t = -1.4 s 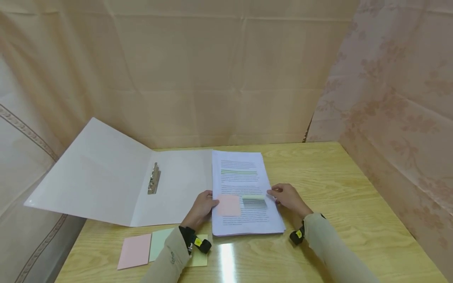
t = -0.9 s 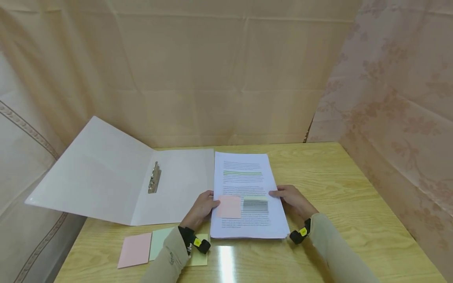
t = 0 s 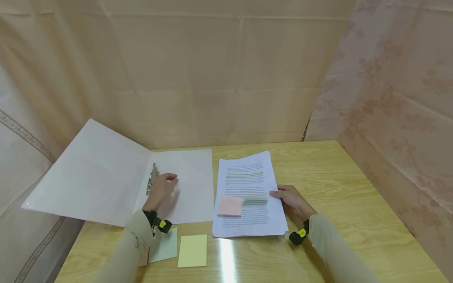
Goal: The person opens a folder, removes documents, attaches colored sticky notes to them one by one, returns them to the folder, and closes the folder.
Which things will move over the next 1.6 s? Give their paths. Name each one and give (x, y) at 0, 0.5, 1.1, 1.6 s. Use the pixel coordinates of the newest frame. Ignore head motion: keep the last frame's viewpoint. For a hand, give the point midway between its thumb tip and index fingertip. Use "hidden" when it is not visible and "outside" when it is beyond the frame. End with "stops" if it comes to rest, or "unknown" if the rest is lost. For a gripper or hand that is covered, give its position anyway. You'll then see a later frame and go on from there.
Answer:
stack of printed documents with sticky notes: (248, 193) (249, 191) (253, 186) hidden
left hand: (177, 178) (148, 179) (161, 182) unknown

